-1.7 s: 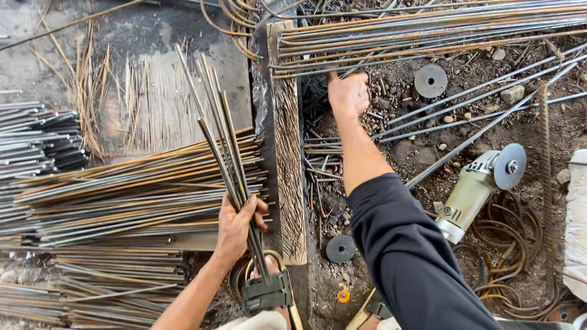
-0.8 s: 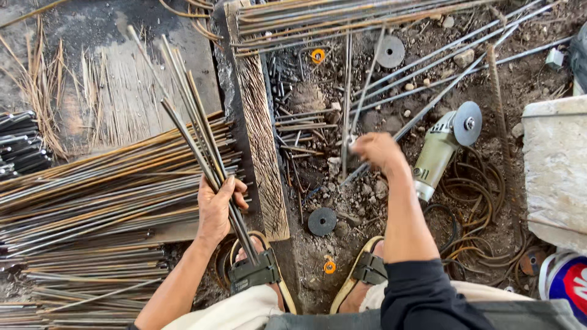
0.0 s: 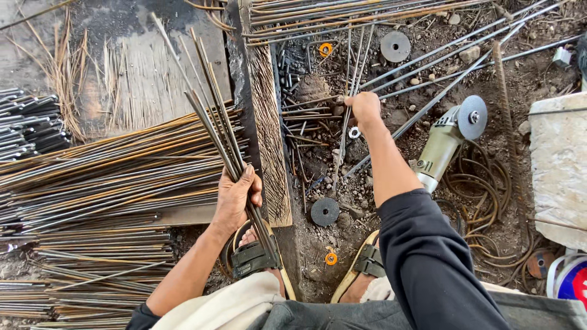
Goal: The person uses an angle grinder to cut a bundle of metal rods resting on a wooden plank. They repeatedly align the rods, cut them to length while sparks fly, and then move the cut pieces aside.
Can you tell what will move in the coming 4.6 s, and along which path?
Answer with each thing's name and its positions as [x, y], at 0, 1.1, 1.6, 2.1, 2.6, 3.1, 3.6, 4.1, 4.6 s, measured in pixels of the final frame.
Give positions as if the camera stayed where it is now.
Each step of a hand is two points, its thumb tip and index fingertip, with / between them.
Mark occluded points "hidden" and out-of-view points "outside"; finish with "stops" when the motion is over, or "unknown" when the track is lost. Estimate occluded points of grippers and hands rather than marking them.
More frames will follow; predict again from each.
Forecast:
bundle of metal rods: [226, 147] [213, 93] [234, 93] [239, 85] [241, 90] [246, 83] [255, 87] [256, 58] [258, 86]
few thin metal rods: [350, 101] [360, 91] [317, 102] [328, 95] [320, 99] hidden hidden hidden hidden
left hand: [252, 165]/[247, 170] [250, 108]/[252, 116] [267, 105]/[264, 109] [269, 96]/[267, 99] [261, 112]/[266, 104] [278, 117]/[270, 103] [284, 112]/[283, 126] [275, 63]/[275, 70] [290, 111]/[286, 111]
right hand: [346, 98]/[351, 99] [329, 100]/[328, 127] [267, 126]/[276, 146] [277, 117]/[293, 139] [280, 116]/[286, 132] [256, 116]/[256, 108] [243, 135]/[252, 110] [244, 117]/[240, 101] [231, 148]/[228, 122]

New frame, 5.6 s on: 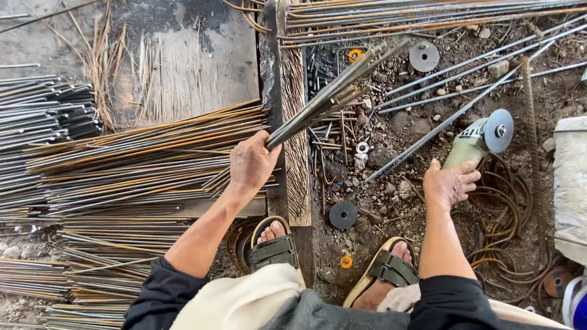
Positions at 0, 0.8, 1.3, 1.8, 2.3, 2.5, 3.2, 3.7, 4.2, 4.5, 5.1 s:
bundle of metal rods: [298, 121] [364, 129] [368, 135] [351, 136] [347, 136] [346, 135] [256, 125] stops
pale green angle grinder: [468, 154] [445, 129] [421, 145] [410, 142] [404, 142] [399, 136] [355, 123] [297, 136] [305, 132] [303, 131] [305, 137]
left hand: [280, 149]/[271, 149] [364, 177]/[360, 177] [368, 169]/[355, 166] [354, 166]/[339, 167] [353, 168]/[338, 172] [350, 167]/[337, 171] [247, 135]/[240, 134] [249, 138]/[243, 135] [245, 138]/[241, 135] stops
right hand: [435, 162]/[477, 163] [418, 122]/[412, 119] [389, 128]/[401, 133] [373, 134]/[392, 138] [368, 133]/[387, 137] [363, 134]/[383, 137] [329, 167]/[358, 131] [287, 185]/[310, 146] [288, 172]/[313, 140] [289, 170]/[313, 138] [291, 175]/[312, 144]

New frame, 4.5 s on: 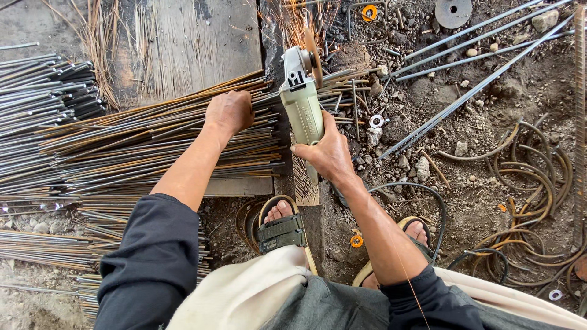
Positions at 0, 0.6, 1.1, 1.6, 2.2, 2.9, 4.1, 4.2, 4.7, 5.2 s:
right hand: [292, 148]/[319, 112] [294, 153]/[318, 118] [295, 149]/[315, 122] [297, 152]/[317, 122] [302, 151]/[318, 121] [303, 157]/[320, 124] [298, 150]/[316, 122] stops

